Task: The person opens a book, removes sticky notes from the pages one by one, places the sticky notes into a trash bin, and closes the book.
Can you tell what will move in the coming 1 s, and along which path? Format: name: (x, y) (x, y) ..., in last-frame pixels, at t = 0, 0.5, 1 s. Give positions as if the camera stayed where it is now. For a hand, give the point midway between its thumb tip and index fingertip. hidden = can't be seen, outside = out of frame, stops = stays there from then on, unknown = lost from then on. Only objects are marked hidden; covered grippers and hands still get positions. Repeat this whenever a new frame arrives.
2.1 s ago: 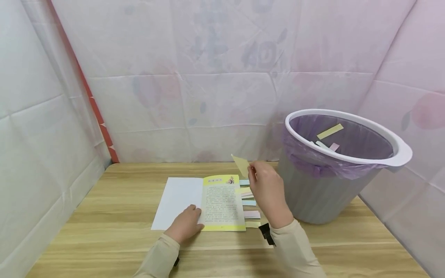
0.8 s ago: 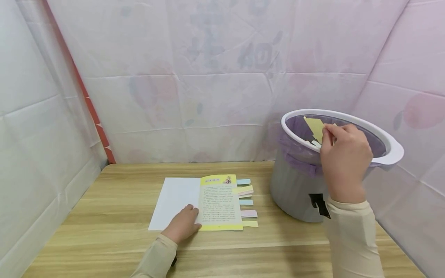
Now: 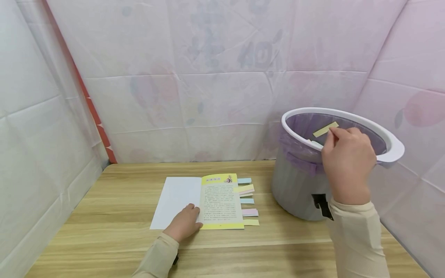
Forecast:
right hand: (343, 130) (296, 133) (256, 171)

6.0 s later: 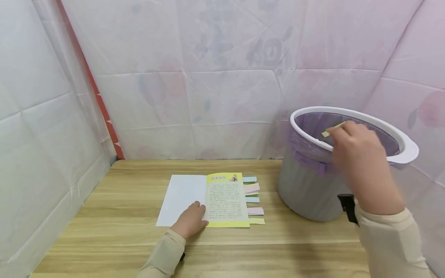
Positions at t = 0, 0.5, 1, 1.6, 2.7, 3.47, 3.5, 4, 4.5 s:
left hand: (211, 221) (212, 221) (212, 220) (212, 221) (213, 215) (254, 245) (253, 243) (234, 220) (223, 219)
right hand: (344, 134) (273, 164) (256, 180) (253, 187) (246, 203) (240, 196) (239, 195) (241, 202) (244, 217)

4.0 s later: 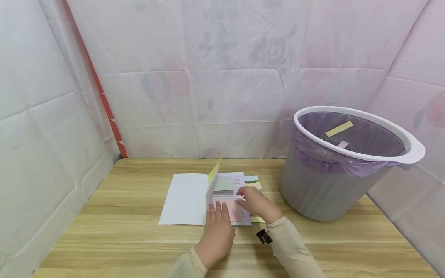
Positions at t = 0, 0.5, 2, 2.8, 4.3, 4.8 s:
pink square sticky note: (231, 208) (231, 208) (221, 216) (221, 219) (236, 195) (246, 182)
left hand: (236, 220) (225, 218) (217, 225) stops
right hand: (243, 202) (246, 216) (231, 220) (229, 222) (250, 194) (262, 182)

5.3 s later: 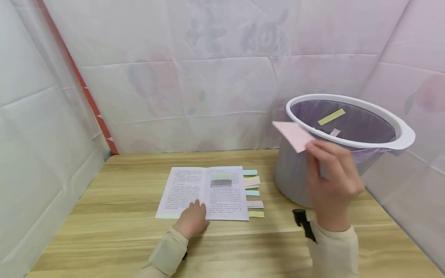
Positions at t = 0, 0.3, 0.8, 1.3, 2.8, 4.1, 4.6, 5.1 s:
pink square sticky note: (296, 135) (334, 115) (333, 132) hidden hidden hidden hidden hidden
pale green square sticky note: (222, 177) (222, 177) (222, 177) (222, 177) (221, 173) (227, 157) (237, 129) (311, 104)
right hand: (321, 142) (362, 120) (362, 122) (295, 135) (235, 175) (243, 161) (260, 138) (337, 117)

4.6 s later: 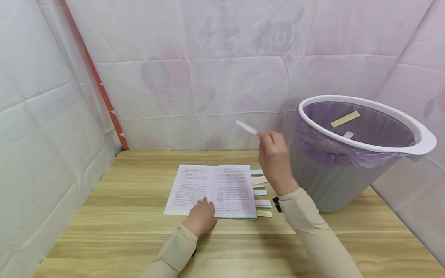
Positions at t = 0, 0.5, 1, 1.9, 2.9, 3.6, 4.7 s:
pale green square sticky note: (247, 127) (325, 104) (342, 118) hidden hidden hidden hidden
narrow pink sticky tab: (259, 181) (259, 181) (259, 181) (259, 181) hidden hidden (335, 113)
right hand: (270, 137) (352, 117) (371, 120) (310, 135) (260, 183) (263, 180) (357, 115)

